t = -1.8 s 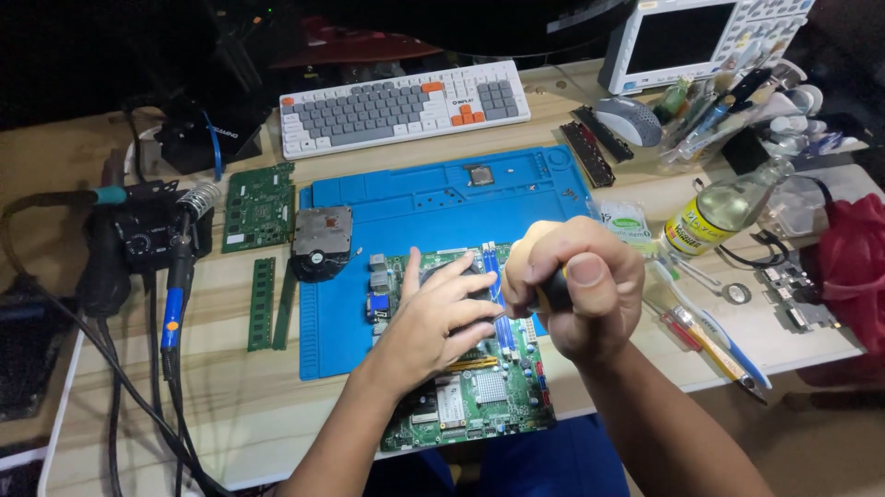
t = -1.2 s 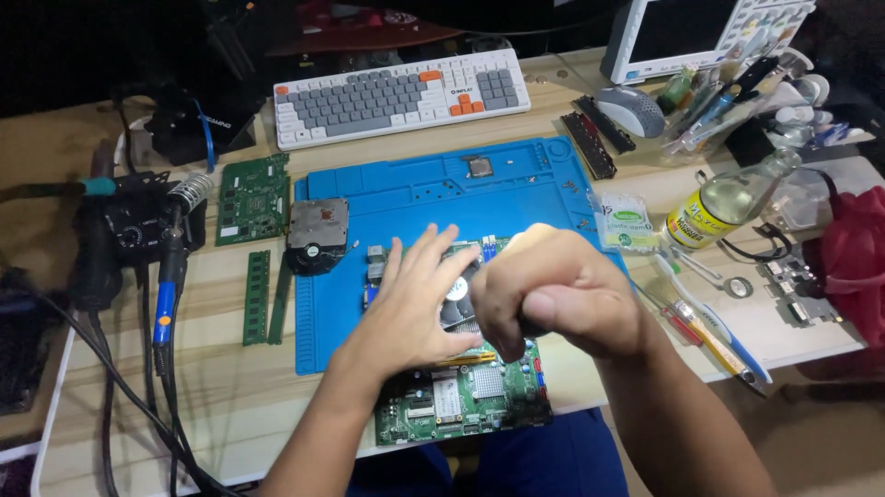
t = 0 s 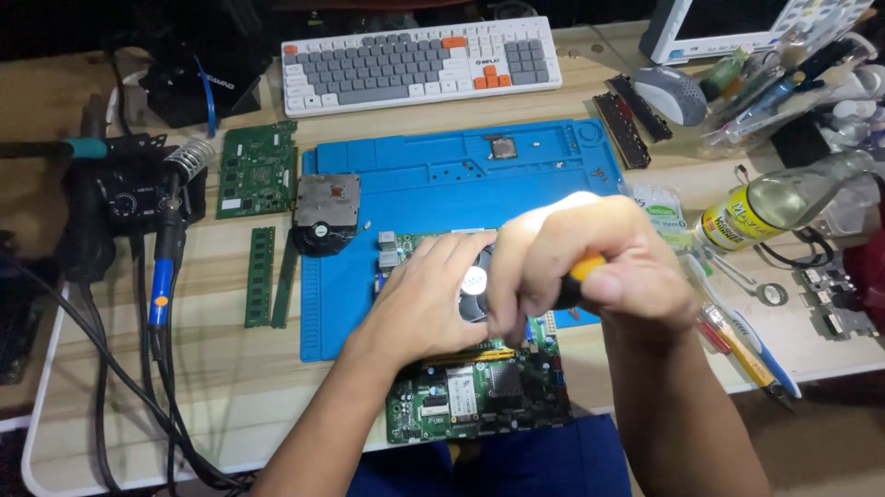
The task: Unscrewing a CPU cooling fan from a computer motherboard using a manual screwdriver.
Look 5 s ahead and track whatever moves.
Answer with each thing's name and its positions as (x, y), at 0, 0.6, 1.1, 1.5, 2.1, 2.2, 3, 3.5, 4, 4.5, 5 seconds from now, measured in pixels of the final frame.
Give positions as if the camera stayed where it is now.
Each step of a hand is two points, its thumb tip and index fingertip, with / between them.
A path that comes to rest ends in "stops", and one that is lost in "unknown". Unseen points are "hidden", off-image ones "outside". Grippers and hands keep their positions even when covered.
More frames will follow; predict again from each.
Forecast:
black and yellow screwdriver: (567, 287) (539, 307) (561, 298) (557, 298) (547, 319) (546, 316) (543, 320) (553, 310) (551, 297) (555, 291) (555, 308)
right hand: (577, 288)/(543, 314) (518, 310)/(523, 277) (531, 309)/(548, 266) (544, 294)/(561, 245) (579, 316)/(540, 259) (573, 302)/(548, 269) (544, 318)/(530, 288) (594, 282)/(573, 304) (604, 268)/(579, 285) (585, 262)/(556, 283) (592, 270)/(571, 284)

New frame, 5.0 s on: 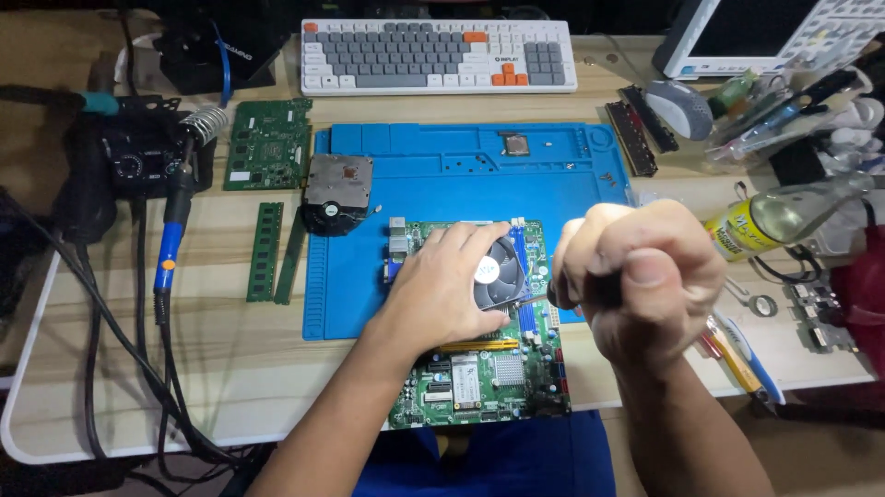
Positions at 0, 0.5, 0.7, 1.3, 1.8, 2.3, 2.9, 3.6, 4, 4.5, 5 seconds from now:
black and yellow screwdriver: (588, 290) (556, 301) (557, 299) (579, 231) (454, 200) (446, 197) (449, 189) (448, 193) (445, 200) (434, 208) (453, 198)
left hand: (507, 323)/(506, 225) (503, 323)/(503, 230) (502, 321)/(504, 227) (481, 341)/(450, 211) (462, 318)/(454, 239) (461, 314)/(453, 241) (462, 332)/(463, 247) (476, 327)/(457, 241) (475, 329)/(455, 240) (474, 327)/(451, 238) (487, 337)/(454, 238)
right hand: (632, 253)/(603, 268) (605, 273)/(574, 286) (612, 272)/(585, 275) (609, 265)/(703, 145) (471, 206)/(506, 108) (473, 199)/(496, 106) (450, 177)/(458, 100) (437, 163)/(441, 113) (440, 172)/(435, 105) (447, 176)/(423, 125) (481, 125)/(459, 146)

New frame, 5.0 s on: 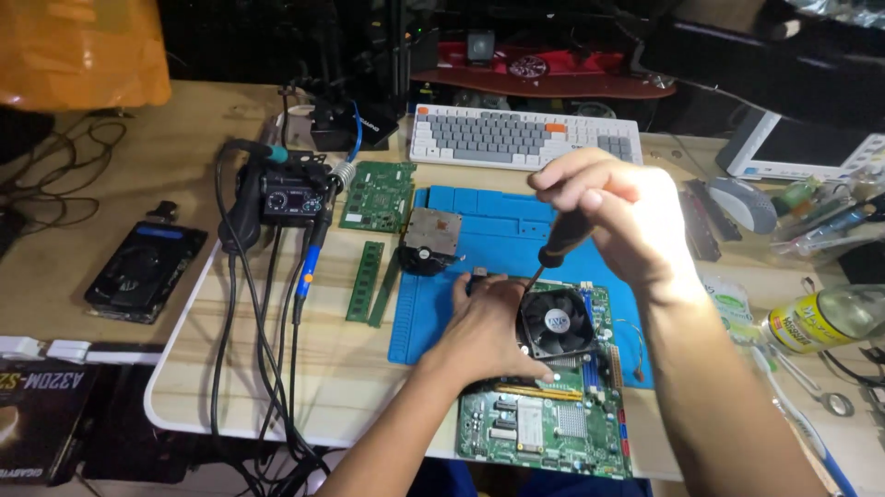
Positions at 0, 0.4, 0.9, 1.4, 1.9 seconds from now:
left hand: (553, 381)/(528, 288) (551, 372)/(529, 294) (550, 359)/(526, 290) (553, 369)/(529, 296) (551, 369)/(529, 292)
right hand: (588, 197)/(563, 210) (571, 196)/(551, 225) (569, 188)/(546, 221) (564, 199)/(529, 215) (563, 193)/(540, 215)

